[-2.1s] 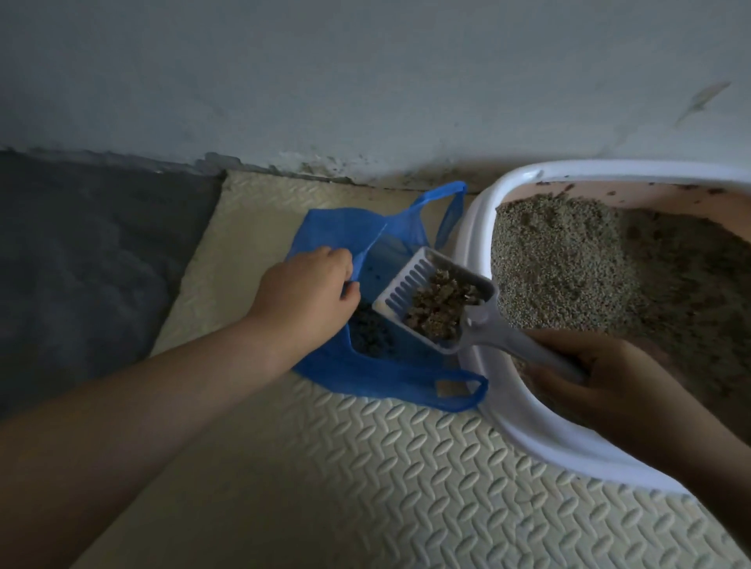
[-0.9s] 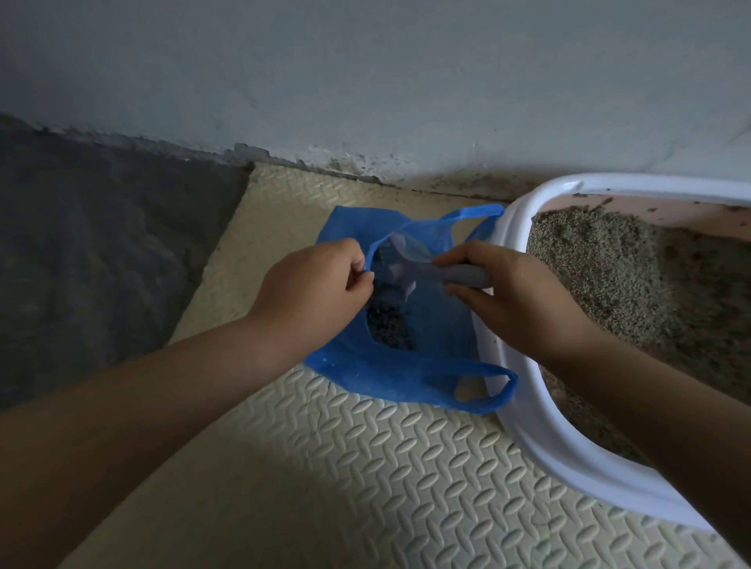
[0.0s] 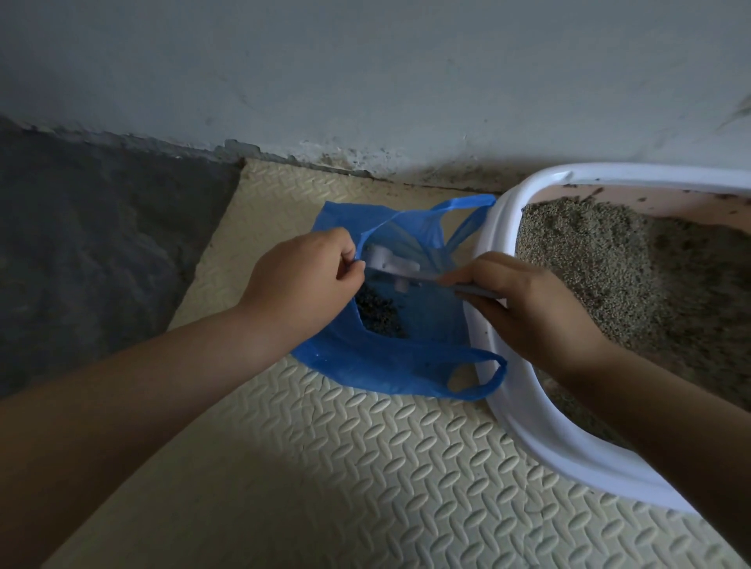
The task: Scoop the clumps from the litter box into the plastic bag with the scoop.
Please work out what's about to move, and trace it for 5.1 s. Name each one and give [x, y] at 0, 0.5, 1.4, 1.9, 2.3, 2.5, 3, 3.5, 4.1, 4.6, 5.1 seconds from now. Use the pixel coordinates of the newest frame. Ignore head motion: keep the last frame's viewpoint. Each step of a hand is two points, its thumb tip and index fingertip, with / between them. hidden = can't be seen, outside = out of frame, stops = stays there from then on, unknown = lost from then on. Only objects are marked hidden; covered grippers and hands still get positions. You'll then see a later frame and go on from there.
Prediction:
gray slotted litter scoop: [405, 273] [411, 288] [399, 283] [522, 287] [653, 314] [640, 325] [693, 312] [657, 310] [586, 256] [645, 268] [666, 286]
blue plastic bag: [385, 305] [386, 305] [388, 305] [394, 303] [377, 281] stops
left hand: [359, 258]/[345, 268] [360, 261]/[348, 270] [363, 261]/[349, 270] [404, 262]/[394, 264] [525, 284]/[520, 248] [528, 286]/[516, 236] [528, 287]/[517, 234] [555, 271]/[525, 220] [541, 267]/[525, 209] stops
right hand: [462, 286]/[442, 275] [455, 301]/[430, 292] [447, 291]/[437, 268] [600, 329]/[593, 292] [719, 361]/[728, 330] [698, 378]/[697, 340] outside/[747, 337] [688, 346]/[674, 357] [592, 284]/[593, 299] [649, 313]/[647, 326] [683, 341]/[673, 332]

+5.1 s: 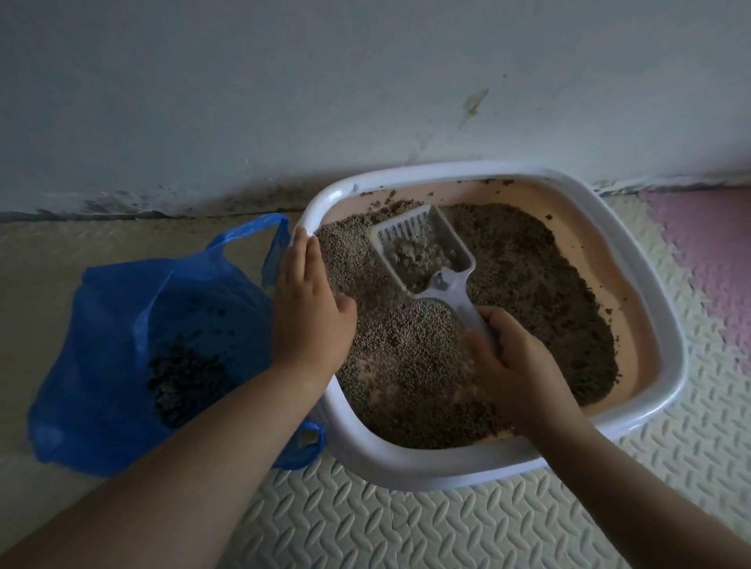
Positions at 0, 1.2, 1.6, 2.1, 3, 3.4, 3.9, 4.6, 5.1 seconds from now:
gray slotted litter scoop: [445, 282] [400, 253] [408, 260] [450, 273] [468, 281] [443, 248] [448, 250] [428, 279] [378, 255]
right hand: [465, 329]/[461, 320] [414, 279]/[422, 291] [422, 293]/[428, 303] [459, 320]/[460, 312] [482, 314]/[472, 311] [458, 261]/[469, 290] [458, 281]/[460, 287] [446, 317]/[441, 322] [398, 272]/[406, 293]

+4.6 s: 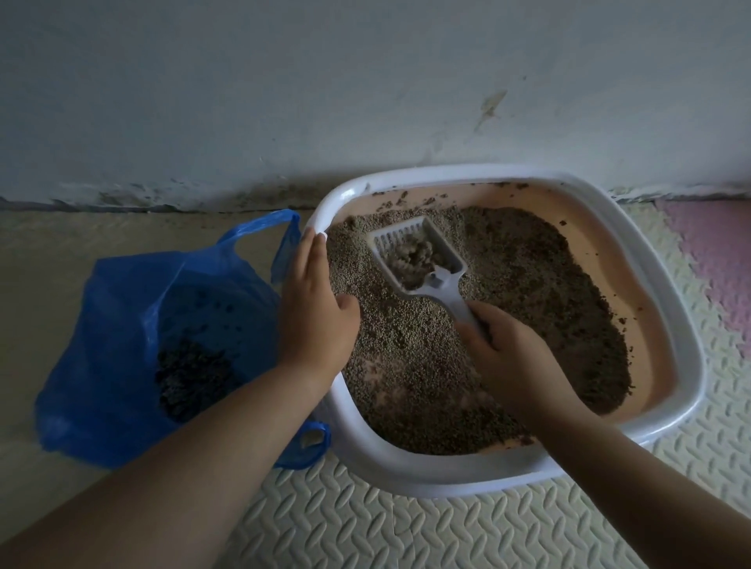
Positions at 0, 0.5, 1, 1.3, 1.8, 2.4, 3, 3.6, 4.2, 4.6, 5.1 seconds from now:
gray slotted litter scoop: [439, 282] [389, 255] [410, 262] [446, 277] [450, 285] [442, 270] [415, 256] [445, 281] [459, 294] [451, 297] [334, 356]
blue plastic bag: [165, 350] [165, 350] [165, 350] [165, 350] [165, 350] [165, 350] [165, 350] [165, 350] [165, 350] [165, 350] [182, 379]
left hand: [344, 285]/[320, 226] [340, 285]/[319, 226] [340, 285]/[320, 226] [342, 286]/[320, 227] [343, 285]/[319, 226] [341, 284]/[318, 225] [342, 283]/[319, 226] [340, 286]/[319, 227] [344, 286]/[319, 228] [346, 306]/[323, 244] [131, 370]/[166, 348]
right hand: [456, 320]/[451, 325] [408, 273]/[416, 295] [429, 295]/[429, 293] [463, 316]/[464, 304] [470, 329]/[471, 308] [459, 290]/[473, 319] [428, 284]/[434, 301] [463, 324]/[463, 315] [473, 342]/[470, 329] [473, 346]/[463, 333] [385, 401]/[365, 399]

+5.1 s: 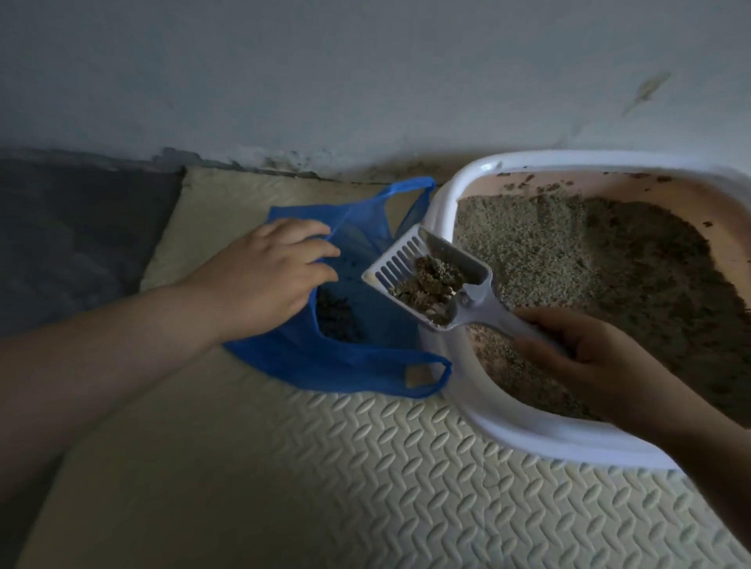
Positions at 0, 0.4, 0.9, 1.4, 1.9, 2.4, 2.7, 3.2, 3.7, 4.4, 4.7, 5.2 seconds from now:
gray slotted litter scoop: [472, 300] [413, 299] [357, 279] [317, 261] [319, 263] [335, 289] [341, 281] [361, 271] [438, 272] [611, 346] [572, 323] [517, 247]
blue plastic bag: [331, 305] [322, 305] [311, 305] [302, 307] [304, 306] [305, 309] [306, 310] [315, 306] [329, 305] [325, 280] stops
left hand: [300, 289]/[326, 277] [281, 285]/[298, 276] [274, 278]/[278, 274] [260, 290]/[259, 285] [262, 284]/[263, 282] [262, 287]/[263, 284] [265, 289]/[266, 286] [271, 275]/[278, 273] [310, 277]/[321, 273] [471, 281]/[457, 222] [467, 280]/[455, 220] [473, 274]/[449, 217]
right hand: [514, 346]/[498, 340] [456, 329]/[442, 329] [388, 287]/[387, 285] [355, 265]/[341, 254] [371, 271]/[365, 258] [377, 293]/[370, 272] [385, 290]/[377, 269] [417, 279]/[403, 289] [506, 281]/[473, 277] [654, 373]/[647, 372] [598, 345]/[601, 364] [524, 275]/[530, 291]

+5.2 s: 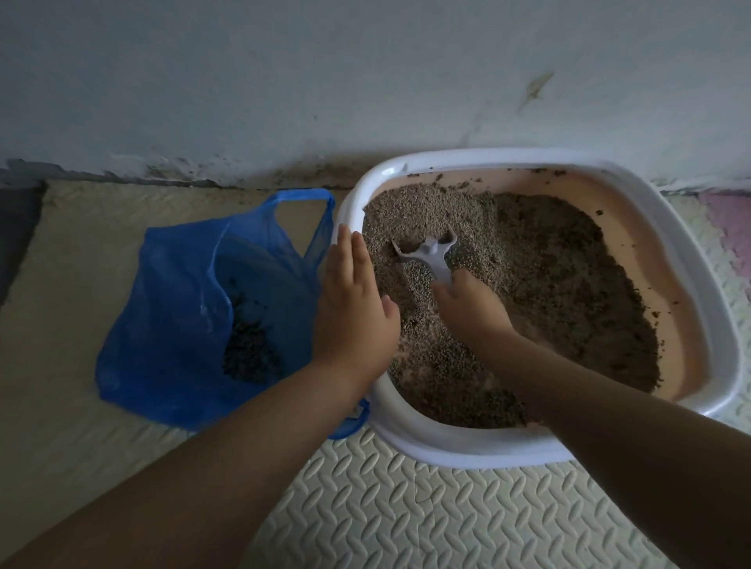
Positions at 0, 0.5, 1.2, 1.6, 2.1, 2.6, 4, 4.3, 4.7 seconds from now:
gray slotted litter scoop: [431, 251] [474, 275] [505, 290] [497, 301] [507, 318] [494, 361] [489, 279] [513, 292] [545, 323]
left hand: [384, 288]/[353, 228] [398, 264]/[360, 220] [394, 256]/[364, 213] [388, 239]/[347, 201] [382, 250]/[366, 200] [378, 245]/[366, 199] [383, 258]/[350, 195] [381, 261]/[349, 198] [393, 266]/[375, 202]
right hand: [440, 279]/[447, 294] [484, 318]/[496, 337] [509, 340]/[528, 362] [506, 350]/[518, 361] [538, 369]/[551, 376] [528, 386]/[540, 400] [501, 325]/[519, 345] [524, 340]/[542, 354] [574, 359]/[578, 367]

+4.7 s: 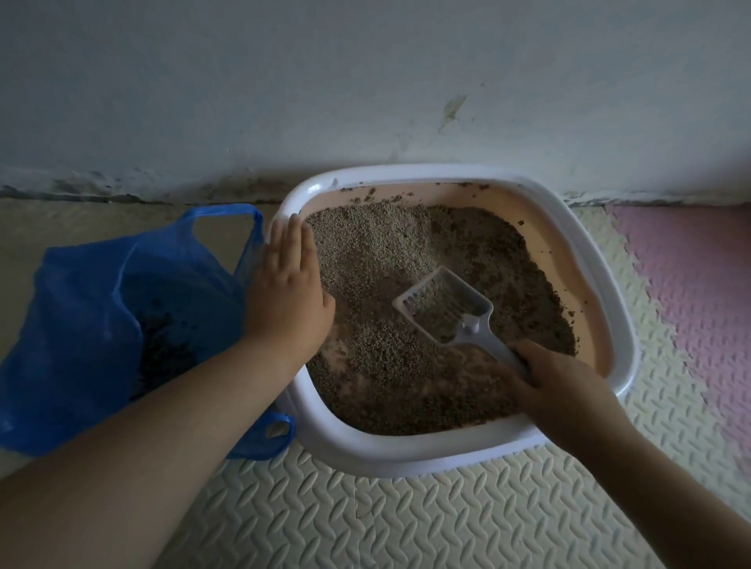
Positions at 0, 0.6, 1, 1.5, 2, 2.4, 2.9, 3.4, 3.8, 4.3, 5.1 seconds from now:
gray slotted litter scoop: [469, 327] [479, 342] [461, 278] [464, 248] [467, 269] [472, 271] [472, 271] [470, 270] [447, 297] [419, 252] [461, 264]
right hand: [494, 360]/[500, 367] [494, 359]/[513, 383] [475, 291]/[485, 315] [465, 278]/[474, 293] [470, 309]/[480, 315] [474, 316]/[480, 322] [475, 316]/[479, 319] [473, 314]/[477, 319] [463, 324]/[463, 342] [425, 276]/[429, 293] [461, 311]/[468, 315]

